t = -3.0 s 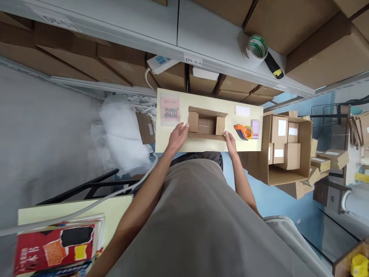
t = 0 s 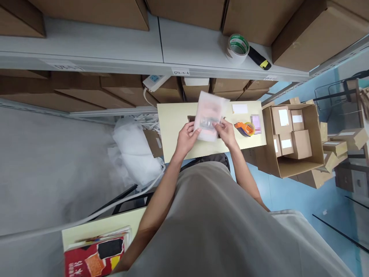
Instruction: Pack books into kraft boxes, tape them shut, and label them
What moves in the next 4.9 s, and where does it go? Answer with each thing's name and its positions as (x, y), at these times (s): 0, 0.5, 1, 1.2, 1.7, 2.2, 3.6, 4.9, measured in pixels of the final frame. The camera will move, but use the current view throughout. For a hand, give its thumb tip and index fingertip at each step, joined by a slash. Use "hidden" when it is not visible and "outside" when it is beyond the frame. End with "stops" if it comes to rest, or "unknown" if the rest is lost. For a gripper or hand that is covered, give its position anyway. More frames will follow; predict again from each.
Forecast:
small kraft cardboard box: (192, 120) (204, 127) (207, 127) (207, 127) (207, 127) (207, 129) (214, 130) (208, 128)
pink book in translucent wrap: (209, 117) (201, 129) (203, 127) (208, 126) (208, 126) hidden hidden hidden
orange and blue tape dispenser: (244, 129) (244, 129) (244, 129) (244, 129) (244, 129) (244, 129) (244, 126) (238, 123)
left hand: (201, 129)/(197, 125) (199, 141)/(201, 137) (195, 136)/(191, 129) (198, 135)/(188, 123) (197, 131)/(189, 114) (192, 130)/(196, 129) (208, 130)/(210, 124) (226, 125)/(223, 122)
right hand: (211, 121)/(210, 121) (213, 129)/(209, 129) (214, 128)/(210, 124) (222, 130)/(226, 120) (223, 131)/(227, 120) (224, 127)/(222, 127) (240, 132)/(243, 127) (235, 134)/(228, 130)

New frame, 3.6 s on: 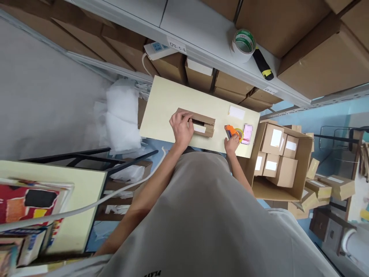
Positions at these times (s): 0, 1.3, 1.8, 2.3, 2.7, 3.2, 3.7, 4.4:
orange and blue tape dispenser: (233, 133) (214, 122) (188, 129) (183, 128) (190, 132) (198, 134) (206, 132) (194, 121)
left hand: (190, 121)/(194, 116) (200, 120)/(202, 117) (180, 118)/(183, 121) (168, 116)/(172, 120) (173, 122)/(177, 124) (178, 125)/(181, 129) (157, 117)/(155, 120) (169, 112)/(167, 115)
right hand: (227, 138)/(233, 134) (206, 133)/(207, 127) (187, 143)/(192, 134) (183, 143)/(189, 134) (189, 147)/(196, 142) (198, 149)/(206, 145) (206, 143)/(217, 142) (191, 124)/(209, 127)

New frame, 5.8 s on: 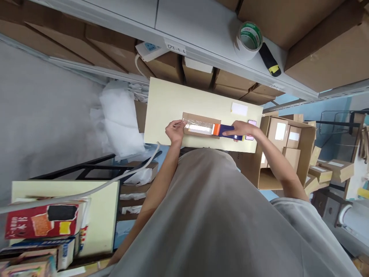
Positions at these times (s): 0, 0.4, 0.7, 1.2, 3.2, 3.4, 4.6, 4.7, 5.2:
orange and blue tape dispenser: (227, 132) (235, 133) (237, 132) (236, 130) (236, 130) (237, 128) (212, 147) (211, 149) (220, 150)
left hand: (185, 121)/(182, 121) (185, 122)/(183, 121) (184, 122)/(182, 121) (184, 121)/(182, 121) (175, 130)/(172, 126) (195, 139)/(194, 135) (209, 158)/(203, 150) (206, 160)/(199, 148) (211, 167)/(211, 161)
right hand: (220, 138)/(233, 138) (229, 137)/(237, 137) (230, 135)/(233, 135) (231, 134)/(235, 132) (231, 135)/(235, 130) (234, 136)/(236, 132) (212, 158)/(208, 151) (213, 160)/(211, 153) (223, 161)/(219, 156)

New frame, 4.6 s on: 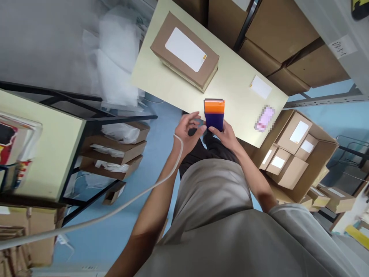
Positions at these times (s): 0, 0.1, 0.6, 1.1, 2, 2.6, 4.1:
orange and blue tape dispenser: (214, 115) (211, 118) (223, 124) (224, 126) (220, 137) (225, 135) (219, 103)
left hand: (205, 126)/(201, 114) (199, 124)/(196, 108) (203, 132)/(207, 125) (203, 127)/(205, 127) (205, 130)/(207, 133) (191, 138)/(194, 138) (182, 75)/(178, 73)
right hand: (209, 127)/(206, 121) (209, 131)/(209, 124) (222, 138)/(219, 131) (225, 138)/(221, 135) (219, 146)/(229, 145) (222, 148)/(228, 143) (213, 109)/(219, 110)

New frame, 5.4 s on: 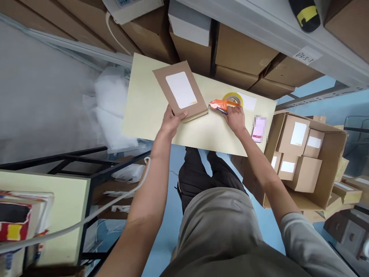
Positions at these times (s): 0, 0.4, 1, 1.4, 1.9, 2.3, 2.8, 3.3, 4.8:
small kraft cardboard box: (180, 92) (189, 101) (179, 104) (181, 103) (178, 106) (177, 112) (177, 112) (179, 113) (181, 116)
orange and blue tape dispenser: (227, 105) (208, 123) (199, 132) (233, 132) (212, 123) (217, 131) (226, 113) (218, 103) outside
left hand: (189, 111)/(179, 98) (181, 107)/(175, 92) (212, 103)/(200, 84) (212, 105)/(201, 84) (207, 121)/(208, 107) (201, 130)/(205, 119) (199, 131)/(204, 120) (200, 132)/(206, 121) (153, 111)/(161, 103)
right hand: (221, 112)/(225, 110) (205, 132)/(209, 127) (193, 139)/(191, 139) (227, 138)/(231, 136) (211, 129)/(210, 126) (219, 136)/(217, 134) (223, 121)/(229, 114) (210, 108)/(217, 105) (200, 27)/(216, 11)

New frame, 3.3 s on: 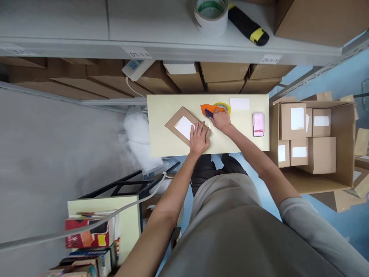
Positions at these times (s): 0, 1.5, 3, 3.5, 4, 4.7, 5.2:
small kraft cardboard box: (187, 128) (189, 131) (189, 132) (208, 125) (210, 130) (212, 124) (209, 126)
orange and blue tape dispenser: (215, 111) (148, 21) stops
left hand: (207, 139)/(209, 128) (168, 133)/(172, 125) (187, 105)/(177, 100) (191, 121)/(189, 121) (205, 124)/(200, 128) (204, 137)/(197, 125) (223, 130)/(210, 109)
right hand: (210, 117)/(215, 113) (183, 74)/(191, 55) (214, 125)/(210, 132) (227, 121)/(227, 121) (220, 126)/(219, 128) (225, 134)/(229, 120) (233, 126)/(232, 123)

